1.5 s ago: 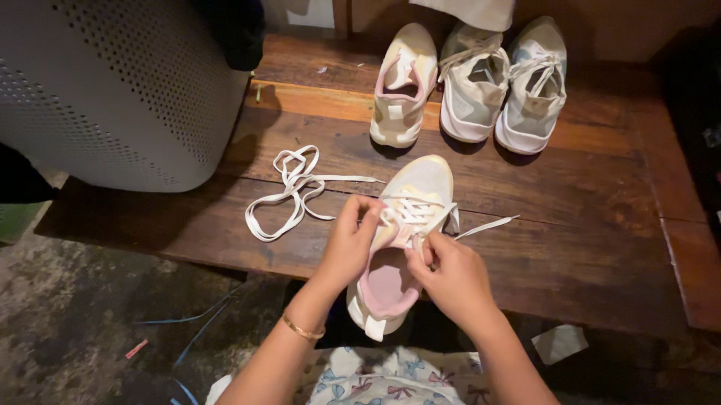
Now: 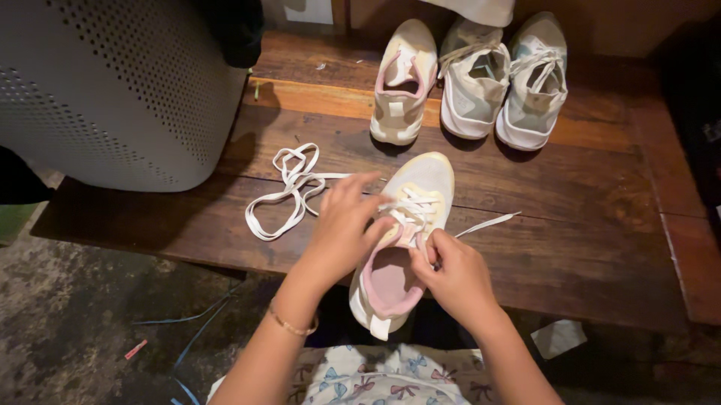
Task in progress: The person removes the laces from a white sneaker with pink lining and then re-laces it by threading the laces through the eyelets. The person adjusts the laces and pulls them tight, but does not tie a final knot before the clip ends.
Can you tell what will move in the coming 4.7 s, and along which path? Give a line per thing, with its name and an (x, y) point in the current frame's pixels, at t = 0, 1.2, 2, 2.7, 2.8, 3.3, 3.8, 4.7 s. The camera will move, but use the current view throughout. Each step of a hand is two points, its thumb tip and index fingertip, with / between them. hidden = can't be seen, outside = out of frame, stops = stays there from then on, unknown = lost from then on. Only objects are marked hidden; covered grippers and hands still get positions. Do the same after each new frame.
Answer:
white shoelace: (413, 209) (410, 207) (411, 208) (405, 201) (406, 205) (416, 212) (386, 224) (398, 202)
left hand: (388, 222)/(383, 201) (377, 214)/(375, 217) (382, 225)/(376, 226) (372, 221)/(373, 227) stops
right hand: (411, 252)/(437, 261) (410, 253)/(434, 260) (420, 246)/(433, 254) (390, 234)/(398, 230) (395, 237)/(399, 241) (506, 203)/(486, 226) (389, 236)/(396, 219) (387, 228)/(398, 226)

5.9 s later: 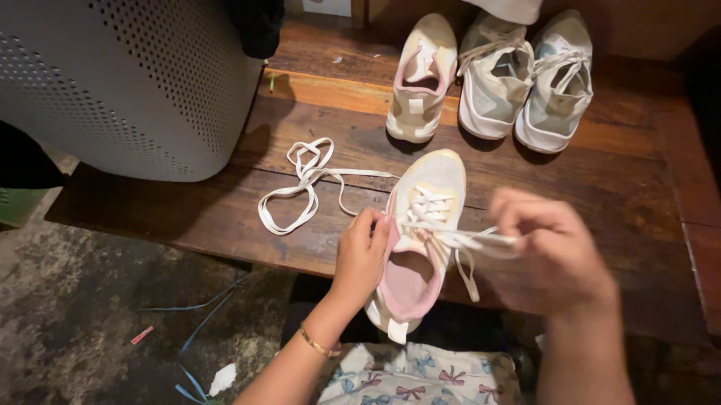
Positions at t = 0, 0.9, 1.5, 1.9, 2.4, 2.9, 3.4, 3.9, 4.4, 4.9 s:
white shoelace: (433, 219) (436, 220) (431, 209) (433, 209) (432, 198) (425, 215) (422, 212) (438, 214) (414, 214) (428, 206)
left hand: (386, 218)/(384, 225) (388, 219)/(385, 225) (413, 221)/(412, 205) (415, 226)/(420, 218) (436, 240)/(436, 232) (421, 223)/(414, 204) (390, 191)/(390, 190) (445, 241)/(438, 222) (343, 180)/(341, 177) (437, 238)/(436, 226)
right hand: (510, 240)/(512, 242) (535, 218)/(542, 229) (426, 271)/(451, 239) (446, 249)/(454, 242) (457, 244)/(448, 244) (449, 243)/(446, 243) stops

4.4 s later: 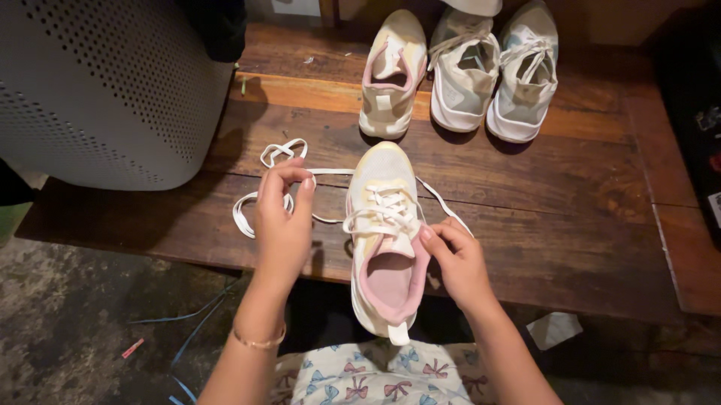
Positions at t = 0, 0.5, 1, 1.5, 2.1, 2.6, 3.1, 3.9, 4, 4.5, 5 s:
white sneaker with pink lining: (388, 236) (389, 238) (388, 236) (385, 235) (385, 242) (388, 247) (384, 245) (387, 246) (386, 245) (387, 244) (400, 247)
white shoelace: (385, 210) (399, 202) (386, 207) (393, 204) (388, 214) (398, 225) (396, 218) (395, 212) (390, 215) (392, 210) (424, 217)
left hand: (310, 182)/(308, 178) (407, 233)/(406, 221) (321, 194)/(316, 191) (399, 228)/(390, 218) (322, 216)/(306, 180) (362, 273)/(353, 262) (380, 257)/(373, 227) (386, 229)/(380, 225) (369, 212)/(373, 213) (351, 215)/(342, 190) (408, 247)/(408, 228)
right hand: (423, 235)/(420, 240) (423, 235)/(419, 238) (423, 233)/(417, 240) (420, 233)/(413, 239) (420, 241)/(421, 255) (426, 243)/(419, 244) (489, 246)/(507, 241) (414, 249)/(404, 232) (406, 250)/(401, 231) (395, 218)/(408, 207) (460, 218)/(450, 215)

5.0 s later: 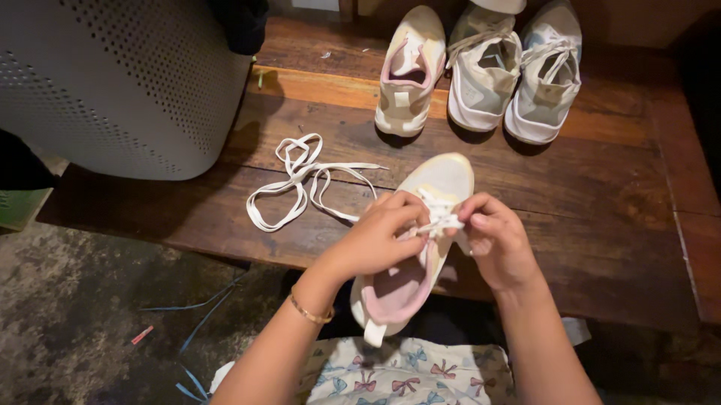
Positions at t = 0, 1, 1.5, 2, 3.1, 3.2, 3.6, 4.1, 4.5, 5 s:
white sneaker with pink lining: (412, 245) (414, 242) (418, 254) (425, 256) (441, 251) stops
white shoelace: (439, 215) (422, 211) (430, 217) (443, 218) (451, 222) stops
left hand: (422, 245)/(422, 227) (394, 195)/(390, 183) (397, 177)/(389, 169) (402, 209)/(409, 205) (296, 145)/(298, 153) (301, 159)/(298, 154) (390, 225)/(369, 214) (414, 233)/(407, 229) (416, 217)/(413, 207) (433, 240)/(431, 231)
right hand: (476, 217)/(465, 214) (480, 214)/(466, 214) (493, 223)/(482, 236) (523, 203)/(500, 218) (640, 201)/(649, 151) (620, 195)/(657, 149) (482, 229)/(483, 201) (518, 215)/(532, 192) (525, 208)/(533, 191) (485, 232)/(490, 212)

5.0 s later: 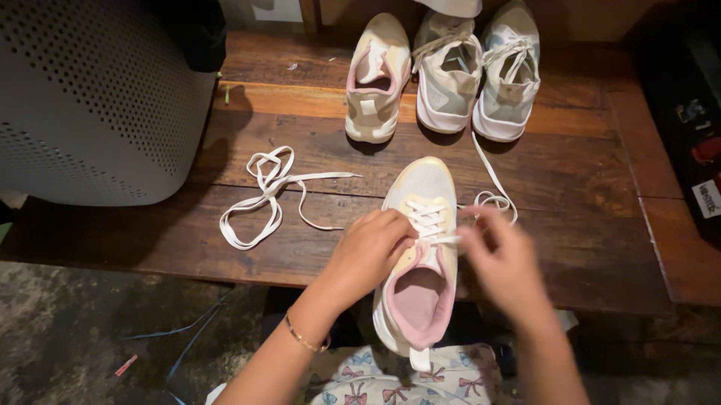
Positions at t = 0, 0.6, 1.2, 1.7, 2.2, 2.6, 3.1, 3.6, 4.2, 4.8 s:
white shoelace: (428, 223) (415, 227) (401, 221) (390, 223) (392, 228) (390, 213) (409, 225) (409, 225) (422, 221) (410, 227)
left hand: (409, 247)/(406, 238) (402, 254)/(389, 242) (391, 225)/(383, 214) (361, 194)/(370, 200) (371, 216)/(378, 213) (406, 249)/(410, 244) (421, 286)/(393, 250) (380, 259)/(369, 260) (426, 253)/(422, 245) (418, 245)/(402, 235)
right hand: (460, 234)/(464, 214) (414, 266)/(423, 249) (407, 234)/(413, 229) (406, 238)/(404, 224) (407, 227)/(398, 216) (401, 211)/(395, 216) (422, 278)/(419, 251) (459, 259)/(462, 238) (440, 261)/(447, 262) (440, 251)/(446, 240)

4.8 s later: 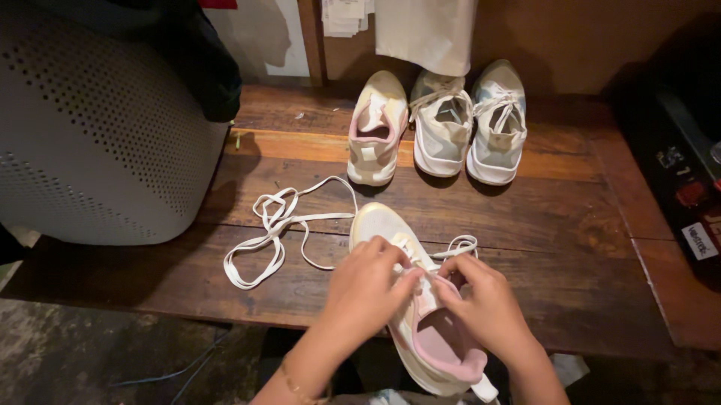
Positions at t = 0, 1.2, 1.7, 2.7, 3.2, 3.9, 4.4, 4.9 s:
white sneaker with pink lining: (417, 298) (412, 292) (413, 297) (405, 280) (412, 285) (407, 283) stops
white shoelace: (408, 261) (409, 257) (412, 253) (396, 246) (412, 244) (389, 253) (372, 243) (365, 250)
left hand: (416, 278)/(401, 269) (400, 263)/(407, 257) (422, 279)/(424, 258) (406, 289)/(401, 280) (429, 267)/(424, 259) (346, 223)/(343, 228) (430, 270)/(425, 263) (420, 272)/(415, 267)
right hand: (437, 285)/(442, 274) (420, 268)/(423, 261) (419, 243)/(419, 238) (415, 256)/(420, 251) (429, 256)/(436, 248) (439, 271)/(452, 268) (439, 268)/(443, 272) (437, 265)/(445, 270)

